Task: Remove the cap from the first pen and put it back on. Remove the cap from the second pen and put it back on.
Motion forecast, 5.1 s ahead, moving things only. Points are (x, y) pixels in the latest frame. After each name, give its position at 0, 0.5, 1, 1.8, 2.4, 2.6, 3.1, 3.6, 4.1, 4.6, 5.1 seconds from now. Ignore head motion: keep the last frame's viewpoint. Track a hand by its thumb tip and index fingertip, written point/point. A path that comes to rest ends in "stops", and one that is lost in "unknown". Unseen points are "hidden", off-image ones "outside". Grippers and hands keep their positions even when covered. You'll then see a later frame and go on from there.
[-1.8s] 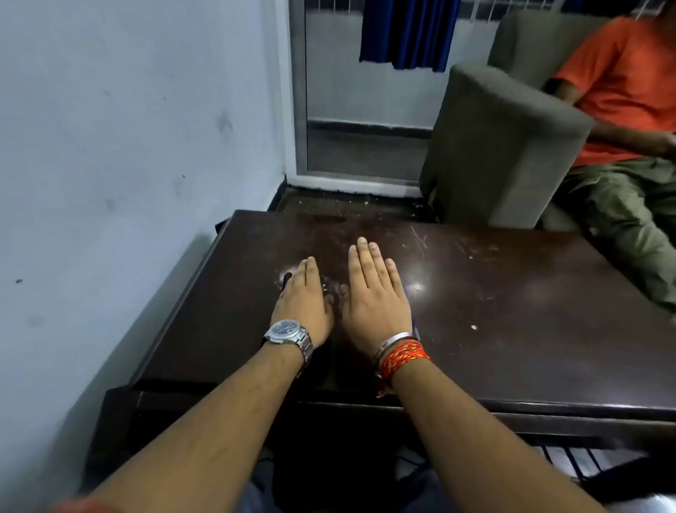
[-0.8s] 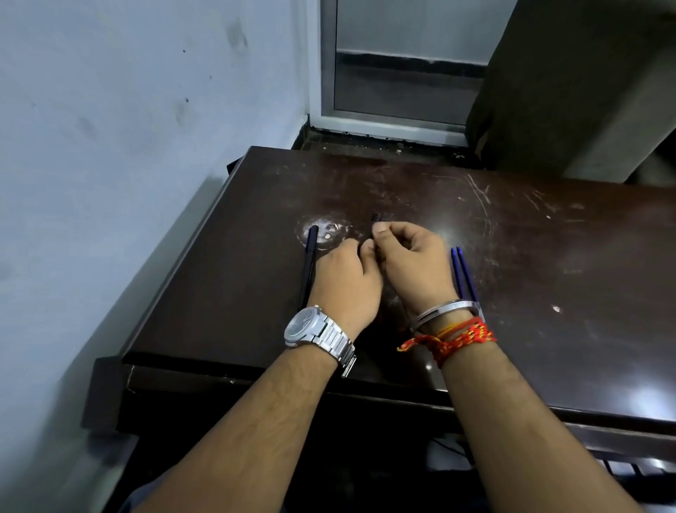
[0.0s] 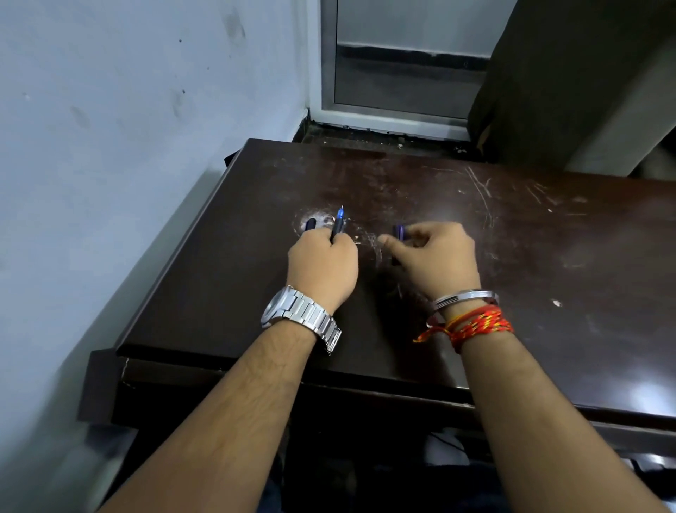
black pen barrel: (335, 237) (358, 262) (371, 244) (373, 242) (370, 242) (369, 245) (370, 239) (378, 252) (354, 244) (363, 252) (375, 261)
black pen cap: (398, 239) hidden hidden hidden hidden hidden hidden (416, 280) stops
black and blue pen tip section: (339, 219) (361, 222) (379, 209) (378, 214) (376, 212) (378, 213) (379, 210) (411, 202) (410, 252) (391, 261) (395, 273)
blue ink refill: hidden hidden hidden hidden hidden hidden hidden (390, 232) (364, 222) (371, 230) (409, 224)
left hand: (335, 235)/(346, 258) (376, 248)/(367, 240) (376, 245)/(376, 251) (379, 247)/(383, 245) (376, 244)/(379, 246) (374, 244)/(376, 253) (376, 244)/(379, 242) (384, 252)/(387, 252) (361, 240)/(361, 256) (370, 250)/(368, 263) (384, 260)/(376, 272)
right hand: (381, 234)/(394, 246) (389, 227)/(399, 249) (370, 219)/(366, 226) (386, 213)/(386, 199) (384, 218)/(390, 198) (369, 221)/(387, 203) (376, 221)/(393, 202) (409, 209)/(421, 196) (409, 257)/(412, 260) (385, 266)/(400, 270) (417, 204)/(408, 226)

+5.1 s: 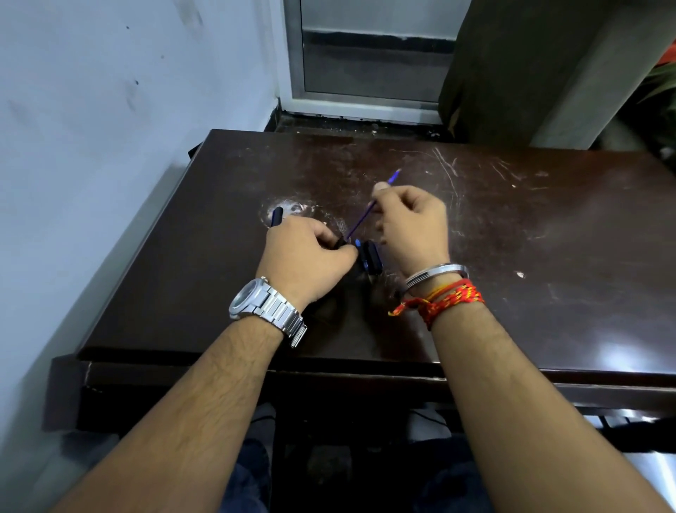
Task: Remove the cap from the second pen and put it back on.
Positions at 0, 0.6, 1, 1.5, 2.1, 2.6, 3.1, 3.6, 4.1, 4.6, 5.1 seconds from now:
black pen barrel: (340, 244) (302, 233) (306, 229) (310, 225) (355, 236) (355, 235) (325, 218) (328, 222) (344, 232) (341, 229) (341, 223)
black and blue pen tip section: (361, 255) (361, 255) (361, 255) (361, 255) hidden hidden (359, 245) (361, 245) (396, 168) (380, 181) (356, 195)
blue ink refill: (373, 205) (317, 221) (306, 233) hidden hidden hidden hidden hidden hidden hidden hidden
blue ink refill: hidden hidden (421, 229) (418, 232) (407, 176) (387, 176) (337, 184) (343, 193) (365, 209) (361, 209) hidden
left hand: (349, 242)/(342, 256) (315, 242)/(308, 252) (305, 259)/(289, 258) (318, 226)/(314, 249) (370, 246)/(377, 232) (371, 246)/(381, 236) (338, 220)/(342, 203) (345, 222)/(349, 217) (359, 225)/(367, 236) (357, 224)/(365, 228) (347, 230)/(366, 213)
right hand: (379, 184)/(372, 208) (391, 187)/(384, 210) (419, 240)/(430, 240) (427, 244)/(426, 238) (409, 175)/(402, 170) (384, 182)/(381, 180) (361, 243)/(367, 249) (352, 255)/(369, 249) (397, 165)/(387, 178) (381, 177)/(374, 188) (355, 192)/(352, 207)

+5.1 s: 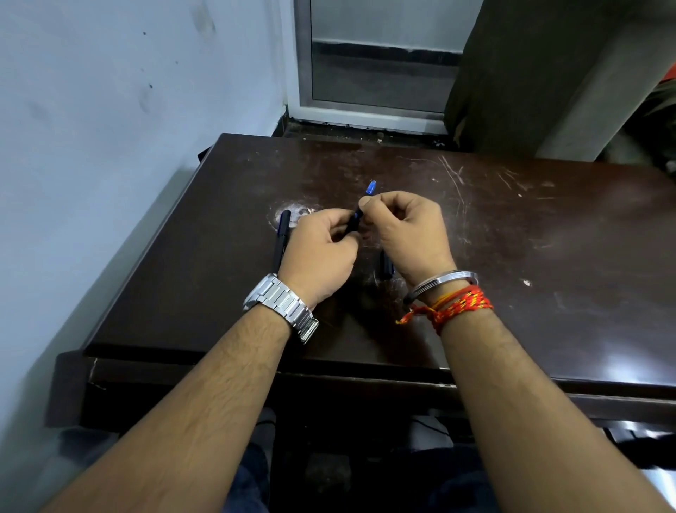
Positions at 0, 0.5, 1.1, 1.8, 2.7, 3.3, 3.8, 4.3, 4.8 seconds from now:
black pen barrel: (350, 227) (353, 230) (354, 231) (363, 228) (364, 256) (364, 233) (360, 231) (367, 240) (372, 244)
black pen cap: (387, 265) (387, 265) (387, 265) (387, 265) (387, 265) (387, 265) (387, 265) (406, 195) (408, 182)
black and blue pen tip section: (365, 200) (367, 197) (369, 197) (375, 195) (373, 196) (373, 199) (365, 206) (375, 215) (383, 218)
left hand: (355, 234)/(375, 218) (362, 239)/(373, 224) (362, 243)/(375, 227) (374, 236)/(358, 208) (385, 238)/(362, 222) (371, 237)/(369, 230) (369, 237)/(359, 230) (375, 249)/(368, 241) (379, 252)/(375, 245)
right hand: (364, 197)/(361, 211) (357, 198)/(374, 199) (357, 204)/(378, 205) (366, 199)/(369, 197) (365, 202)/(366, 199) (368, 202)/(365, 199) (391, 201)/(389, 230) (400, 192)/(404, 185) (405, 181)/(409, 171)

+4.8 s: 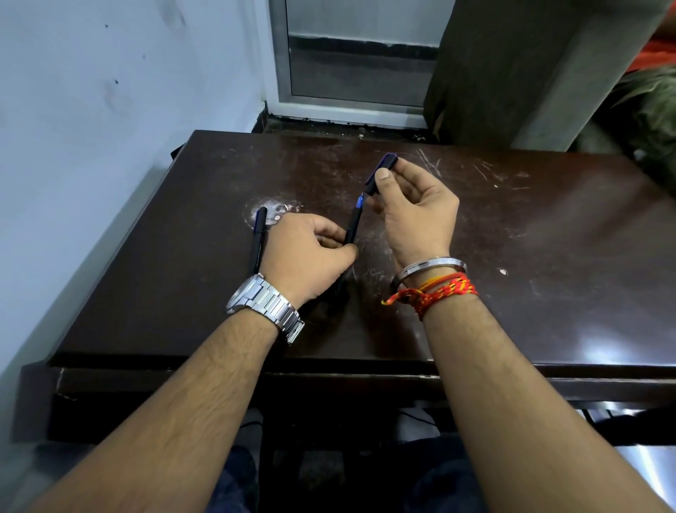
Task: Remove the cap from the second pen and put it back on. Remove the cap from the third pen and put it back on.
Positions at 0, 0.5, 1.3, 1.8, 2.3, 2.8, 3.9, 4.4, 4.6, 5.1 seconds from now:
black pen barrel: (349, 239) (337, 228) (346, 224) (357, 235) (390, 258) (391, 262) hidden hidden hidden hidden
black pen cap: (380, 175) (343, 193) (354, 188) (363, 198) (386, 226) (387, 224) hidden hidden hidden hidden
black pen barrel: (256, 254) (256, 254) (256, 254) (256, 254) (256, 254) (256, 254) (335, 215) stops
black pen cap: (260, 221) (260, 221) (260, 221) (260, 221) (260, 221) (260, 221) (356, 190) (365, 186) stops
left hand: (356, 246)/(351, 240) (347, 237)/(343, 229) (344, 253)/(330, 205) (365, 248)/(330, 213) (360, 245)/(334, 222) (344, 239)/(330, 230) (333, 215)/(331, 226) (348, 204)/(344, 220) (348, 203)/(344, 218) (349, 203)/(342, 225)
right hand: (380, 174)/(383, 164) (338, 216)/(343, 169) (338, 233)/(353, 169) (351, 230)/(363, 226) (384, 244)/(399, 235) (382, 233)/(402, 236) (339, 191)/(340, 216) (353, 188)/(344, 214) stops

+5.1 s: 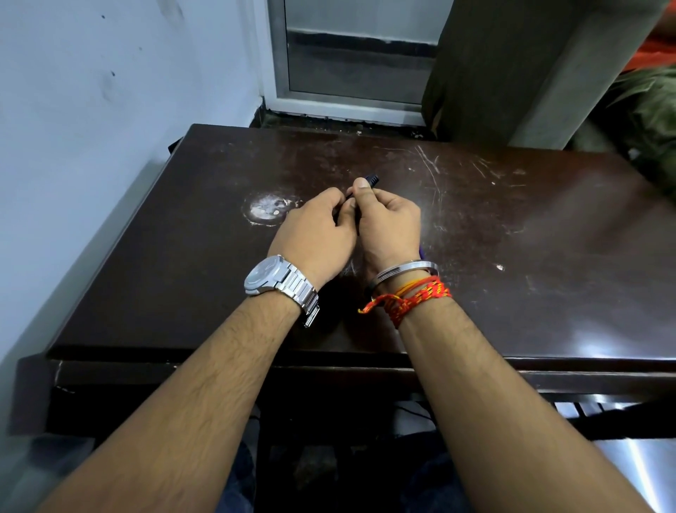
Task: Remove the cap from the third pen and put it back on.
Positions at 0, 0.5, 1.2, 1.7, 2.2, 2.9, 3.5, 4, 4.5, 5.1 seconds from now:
black pen barrel: (338, 213) (309, 216) (294, 209) (326, 218) (332, 217) (327, 216) (327, 216) (323, 217) (277, 201) (297, 212)
black pen cap: (368, 183) (392, 177) hidden hidden (336, 275) stops
black and blue pen tip section: hidden (332, 191) (308, 183) (348, 187) (348, 190) (345, 185) (345, 182) (344, 178) (382, 171) (376, 255)
blue ink refill: hidden hidden hidden hidden hidden hidden hidden hidden (298, 170) (321, 185)
left hand: (349, 198)/(342, 220) (327, 189)/(306, 236) (300, 192)/(301, 214) (337, 210)/(331, 224) (345, 209)/(340, 235) (342, 207)/(339, 229) (339, 206)/(336, 229) (336, 204)/(331, 230) (289, 187)/(290, 221) (311, 202)/(317, 219)
right hand: (356, 184)/(342, 206) (388, 168)/(373, 188) (306, 267)/(348, 257) (329, 183)/(338, 207) (341, 176)/(337, 187) (344, 176)/(358, 175) (342, 186)/(362, 171) (344, 188)/(360, 172) (374, 182)/(389, 177) (344, 232)/(350, 243)

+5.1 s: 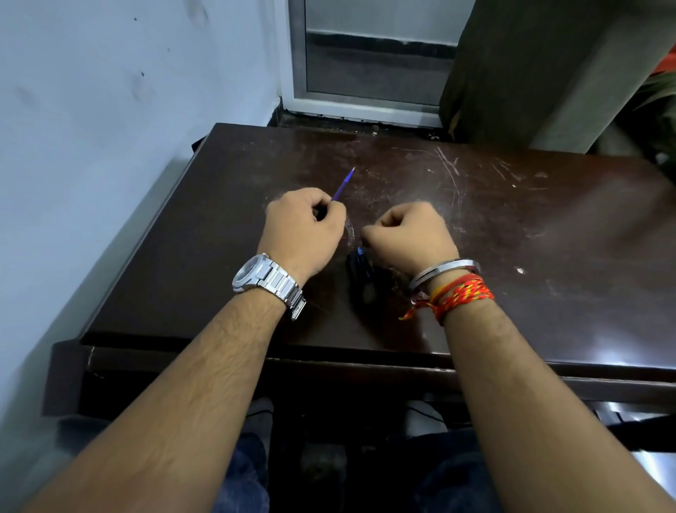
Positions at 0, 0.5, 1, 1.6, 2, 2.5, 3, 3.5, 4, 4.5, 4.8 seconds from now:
black pen barrel: (321, 210) (333, 221) (312, 206) (330, 211) (342, 214) (357, 219) (363, 221) (361, 221) (368, 220) (350, 205) (351, 207)
blue ink refill: (343, 184) (375, 186) (349, 171) (289, 229) hidden hidden hidden hidden hidden hidden hidden
blue ink refill: hidden hidden hidden hidden (432, 230) (427, 182) (406, 159) (410, 162) (404, 167) (361, 173) (364, 177)
left hand: (333, 201)/(339, 218) (366, 215)/(362, 218) (333, 195)/(331, 198) (288, 256)/(270, 253) (308, 201)/(327, 205) (370, 230)/(370, 206) (371, 233)/(376, 207) (370, 231)/(370, 208) (375, 232)/(385, 207) (361, 215)/(354, 171) (362, 216)/(366, 188)
right hand: (364, 231)/(370, 242) (376, 184)/(375, 190) (395, 186)/(387, 192) (434, 211)/(428, 219) (445, 243)/(452, 240) (433, 194)/(429, 207) (403, 163)/(400, 157) (404, 166)/(400, 165) (394, 176)/(391, 174) (400, 213)/(389, 211) (390, 243)/(388, 238)

